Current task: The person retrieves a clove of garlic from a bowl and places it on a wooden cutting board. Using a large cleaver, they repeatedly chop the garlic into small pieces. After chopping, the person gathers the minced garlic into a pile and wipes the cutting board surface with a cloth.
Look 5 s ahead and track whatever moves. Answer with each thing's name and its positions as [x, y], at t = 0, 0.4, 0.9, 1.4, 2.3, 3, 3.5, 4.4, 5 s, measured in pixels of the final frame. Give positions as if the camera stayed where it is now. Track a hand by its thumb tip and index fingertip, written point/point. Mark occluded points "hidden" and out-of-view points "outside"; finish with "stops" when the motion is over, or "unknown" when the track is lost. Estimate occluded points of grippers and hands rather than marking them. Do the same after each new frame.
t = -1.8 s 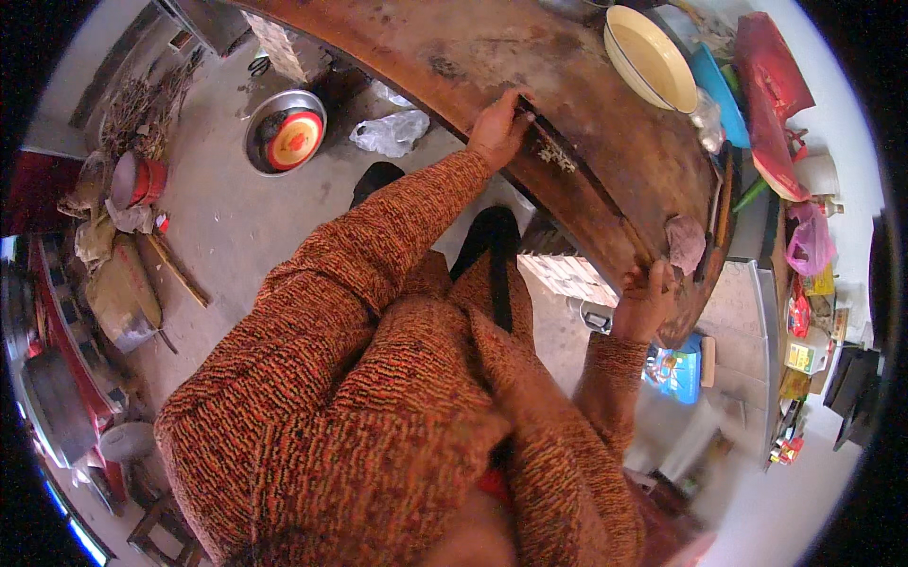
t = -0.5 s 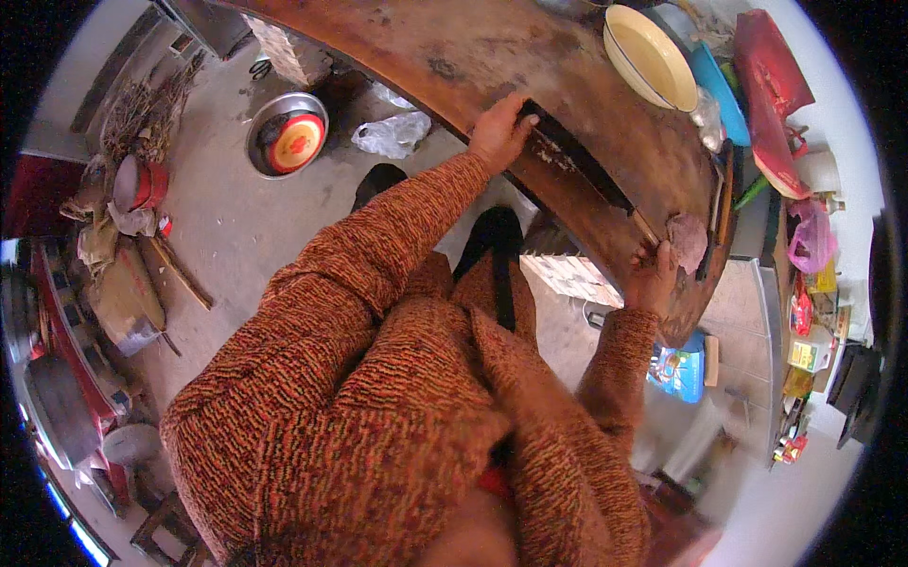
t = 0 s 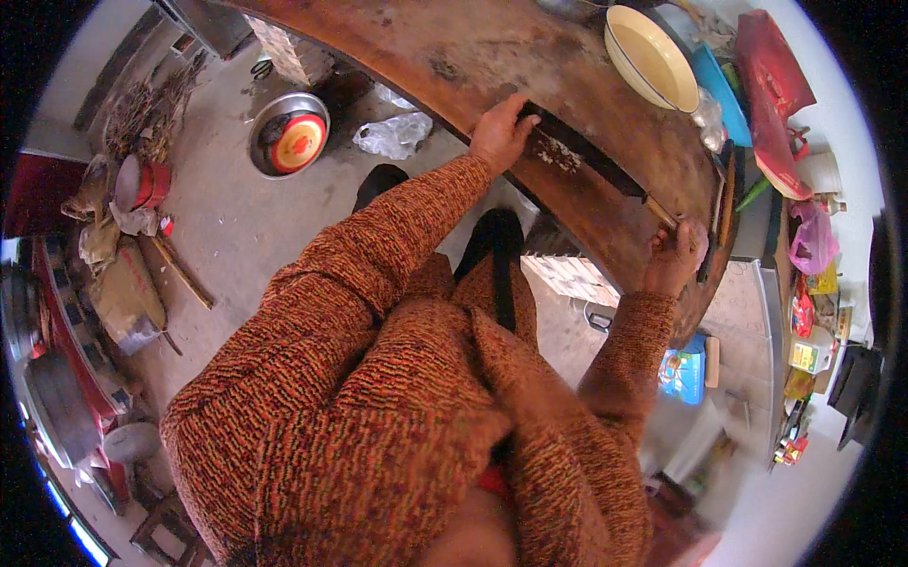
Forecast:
cleaver with wooden handle: [599, 162] [595, 172] [575, 186] [584, 177] [599, 176] [575, 179] [592, 176] [595, 175] [584, 180]
left hand: [538, 121]/[529, 104] [536, 123]/[529, 104] [527, 122]/[526, 104] [531, 122]/[524, 104] [535, 122]/[530, 104] [521, 117]/[524, 98] [531, 126]/[522, 104] [534, 121]/[527, 102] [520, 126]/[523, 111]
right hand: [683, 227]/[680, 219] [671, 252]/[669, 246] [633, 282]/[639, 278] [655, 271]/[658, 266] [669, 251]/[667, 246] [641, 277]/[646, 275] [666, 256]/[665, 252] [663, 248]/[666, 246] [657, 262]/[661, 259]

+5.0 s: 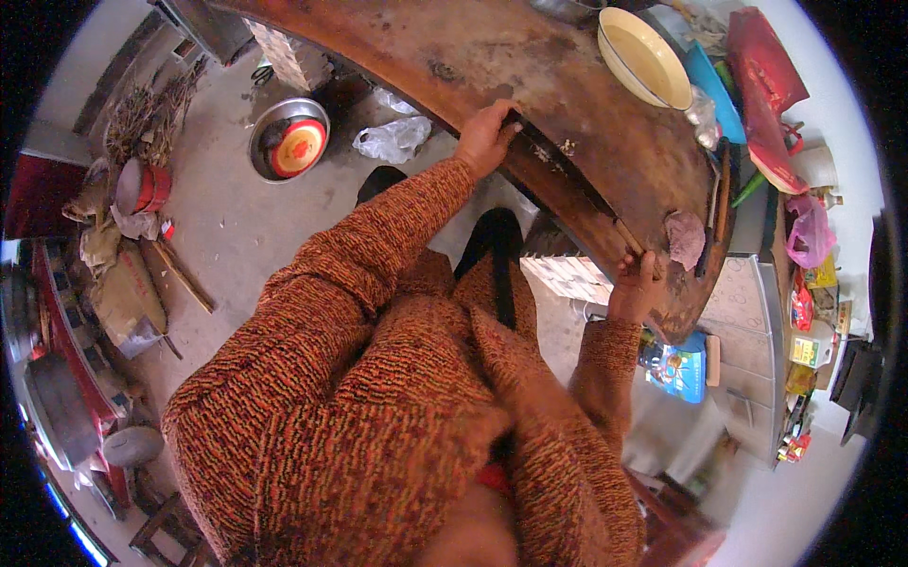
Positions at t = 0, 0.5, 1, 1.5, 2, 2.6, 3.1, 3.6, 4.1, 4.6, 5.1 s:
cleaver with wooden handle: [577, 176] [588, 167] [575, 179] [584, 170] [589, 160] [584, 176] [584, 174] [568, 178] [569, 184] [596, 198] [587, 204]
pile of minced garlic: [556, 153] [556, 153] [556, 153] [556, 153] [556, 153] [556, 153] [556, 153] [556, 153] [579, 154] hidden hidden
left hand: [514, 125]/[517, 111] [515, 123]/[510, 107] [506, 122]/[507, 104] [515, 128]/[510, 110] [515, 127]/[513, 113] [513, 128]/[517, 116] [513, 129]/[515, 115] [505, 132]/[517, 114] [508, 119]/[526, 101] [582, 192]/[599, 160] [593, 209]/[606, 172]
right hand: [652, 254]/[656, 251] [669, 225]/[668, 224] [642, 260]/[655, 259] [664, 233]/[668, 230] [677, 217]/[680, 209] [657, 247]/[663, 243] [657, 239]/[663, 236] [623, 278]/[632, 263] [599, 289]/[610, 269] [604, 285]/[621, 255] [600, 292]/[620, 256]

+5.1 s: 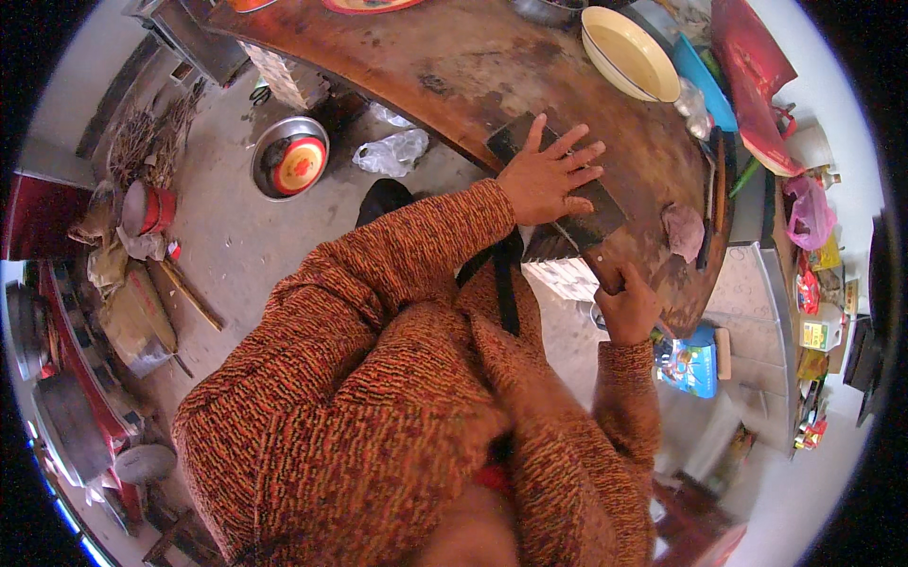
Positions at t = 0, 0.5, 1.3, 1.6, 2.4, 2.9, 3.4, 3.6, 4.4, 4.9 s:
cleaver with wooden handle: [582, 203] [579, 210] [656, 182] [621, 175] [593, 196] [598, 214] [637, 199] [645, 203] stops
pile of minced garlic: hidden hidden [628, 149] [590, 141] [561, 148] [557, 157] stops
left hand: [588, 207]/[599, 170] [568, 183]/[577, 151] [559, 166]/[572, 137] [574, 207]/[593, 176] [564, 181]/[581, 155] [554, 173]/[557, 147] [534, 164]/[540, 157] [537, 167]/[534, 164] [524, 149]/[540, 146] [504, 94]/[543, 105]
right hand: [602, 289]/[619, 253] [614, 306]/[628, 275] [645, 295]/[625, 276] [626, 270]/[605, 263] [607, 285]/[584, 283] [612, 308]/[592, 303] [648, 269]/[632, 261] [655, 269]/[649, 251] [648, 264]/[670, 256] [567, 200]/[585, 172]

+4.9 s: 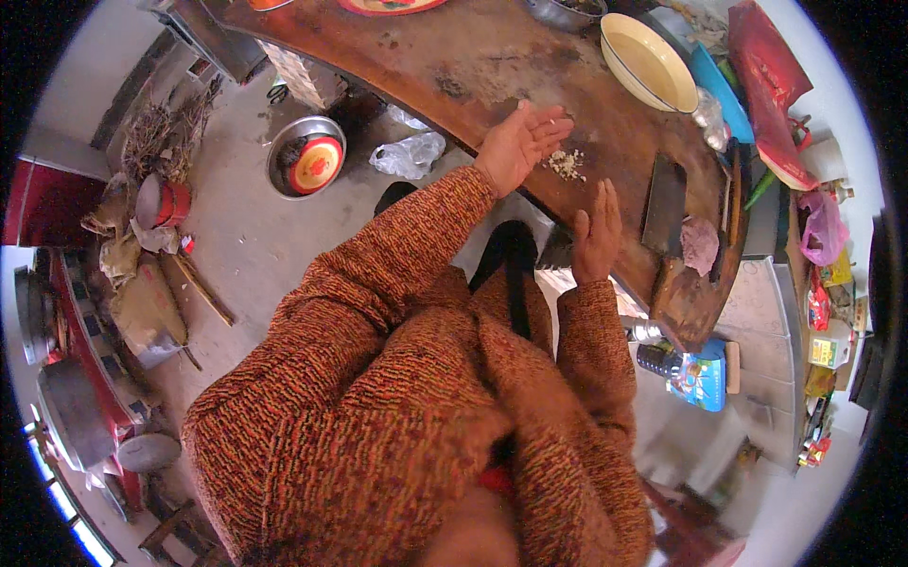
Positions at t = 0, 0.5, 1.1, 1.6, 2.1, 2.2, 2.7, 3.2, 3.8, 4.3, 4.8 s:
left hand: [522, 101]/[561, 113] [531, 114]/[576, 135] [551, 130]/[575, 138] [554, 141]/[560, 125] [531, 158]/[516, 115] [541, 167]/[532, 123] [548, 172]/[540, 132] unknown
right hand: [582, 210]/[602, 182] [545, 181]/[563, 149] [559, 178]/[578, 150] [578, 170]/[597, 148] [578, 202]/[614, 179] [569, 195]/[604, 169] [577, 186]/[604, 156] [550, 185]/[563, 146] [541, 186]/[557, 144] [552, 191]/[573, 147] [540, 203]/[583, 172]

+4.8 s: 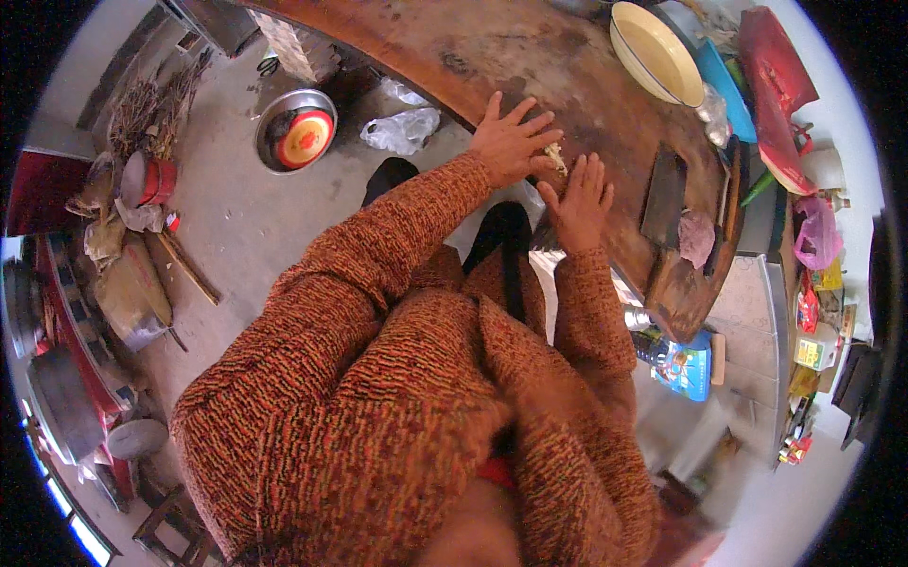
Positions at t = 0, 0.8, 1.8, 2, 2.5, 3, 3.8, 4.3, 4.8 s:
left hand: [550, 164]/[558, 131] [547, 148]/[554, 128] [544, 141]/[544, 128] [547, 141]/[546, 126] [538, 102]/[554, 121] [552, 145]/[552, 138] [538, 130]/[553, 132] [550, 143]/[548, 137] [550, 142]/[545, 135]
right hand: [541, 185]/[585, 158] [564, 163]/[593, 133] [585, 149]/[592, 123] [612, 175]/[617, 156] [620, 193]/[620, 178] [615, 193]/[616, 179] [609, 193]/[612, 181] stops

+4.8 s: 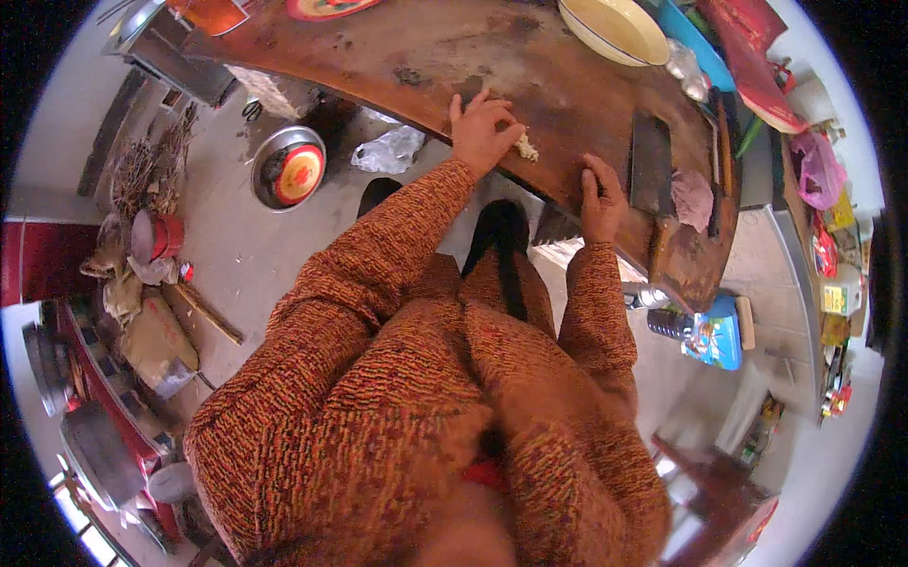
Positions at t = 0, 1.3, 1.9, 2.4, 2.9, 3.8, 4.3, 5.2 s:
left hand: [518, 132]/[512, 126] [511, 111]/[513, 105] [443, 79]/[498, 86] [504, 112]/[504, 118] [506, 128]/[506, 121] [475, 134]/[462, 105] [518, 153]/[504, 113] [474, 123]/[456, 88]

